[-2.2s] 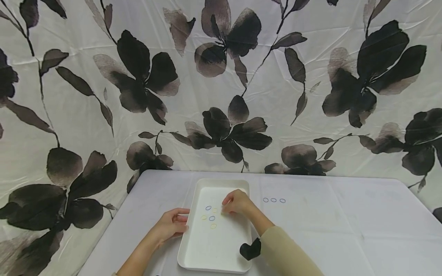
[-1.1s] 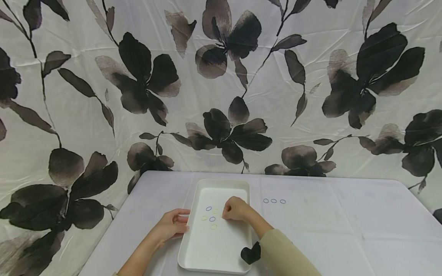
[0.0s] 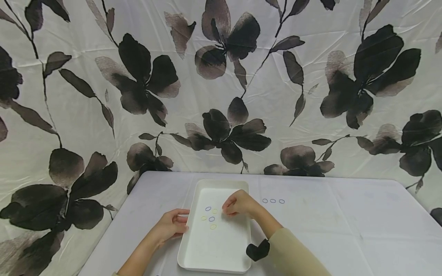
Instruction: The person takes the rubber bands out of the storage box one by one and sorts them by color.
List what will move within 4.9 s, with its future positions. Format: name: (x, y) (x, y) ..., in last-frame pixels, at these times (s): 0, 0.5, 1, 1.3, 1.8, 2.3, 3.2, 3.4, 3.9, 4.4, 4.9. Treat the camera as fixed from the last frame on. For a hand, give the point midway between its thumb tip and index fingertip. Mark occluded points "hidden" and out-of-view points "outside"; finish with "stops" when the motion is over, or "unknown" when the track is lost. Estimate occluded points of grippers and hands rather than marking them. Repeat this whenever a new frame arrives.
yellow rubber band: (224, 212) (226, 208) (233, 203) (237, 202) (243, 202) (249, 203) (260, 209) (264, 210) (266, 214) stops
right hand: (218, 209) (220, 205) (227, 201) (231, 199) (237, 199) (243, 200) (253, 204) (256, 206) (259, 209) stops

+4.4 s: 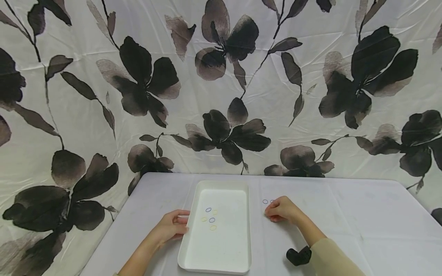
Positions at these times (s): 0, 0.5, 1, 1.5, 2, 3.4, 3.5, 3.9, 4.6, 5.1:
right hand: (258, 212) (260, 212) (258, 205) (251, 197) (245, 192) (224, 194) (222, 195) (217, 199) (210, 208) (209, 210)

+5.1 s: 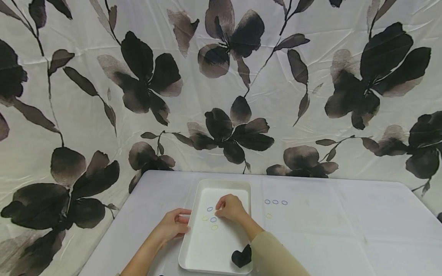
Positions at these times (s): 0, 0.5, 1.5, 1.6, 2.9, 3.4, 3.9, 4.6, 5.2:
yellow rubber band: (216, 212) (217, 212) (223, 207) (223, 207) (236, 204) (242, 202) (250, 202) (262, 205) (271, 209)
right hand: (210, 210) (213, 211) (217, 206) (218, 205) (229, 200) (235, 198) (245, 199) (255, 202) (264, 207)

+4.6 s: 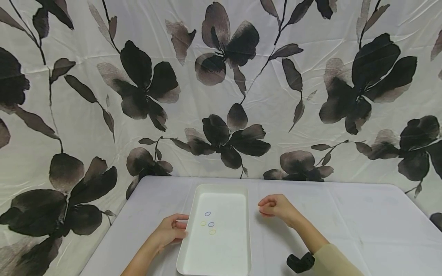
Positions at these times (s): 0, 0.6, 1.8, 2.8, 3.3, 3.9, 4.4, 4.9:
yellow rubber band: (259, 209) (268, 213) (275, 220) stops
right hand: (253, 206) (262, 211) (267, 218) (269, 211) (259, 202) (245, 197) (228, 201) (211, 211)

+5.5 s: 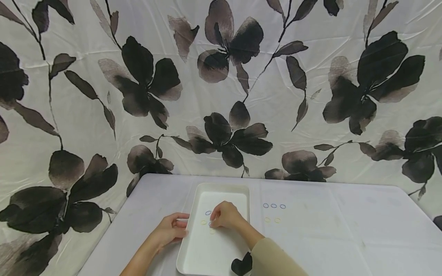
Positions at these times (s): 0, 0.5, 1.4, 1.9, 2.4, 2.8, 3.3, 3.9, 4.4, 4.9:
blue rubber band: (211, 224) (211, 224) (221, 211) (229, 207) (246, 200) (264, 197) (276, 199) (289, 204) (289, 206) (291, 208)
right hand: (206, 222) (206, 224) (214, 210) (224, 205) (241, 200) (258, 196) (270, 198) (282, 202) (282, 205) (285, 205)

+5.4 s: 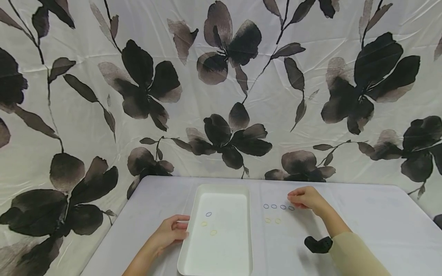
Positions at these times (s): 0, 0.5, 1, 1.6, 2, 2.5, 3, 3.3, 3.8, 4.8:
yellow rubber band: (214, 232) (214, 232) (214, 232) (214, 232) (214, 232) (214, 232) (214, 233) (214, 233) (218, 226) (234, 216)
right hand: (280, 197) (263, 189) (242, 191) (220, 208) (213, 218) (208, 228) (209, 233) (210, 229) (212, 220) (227, 211)

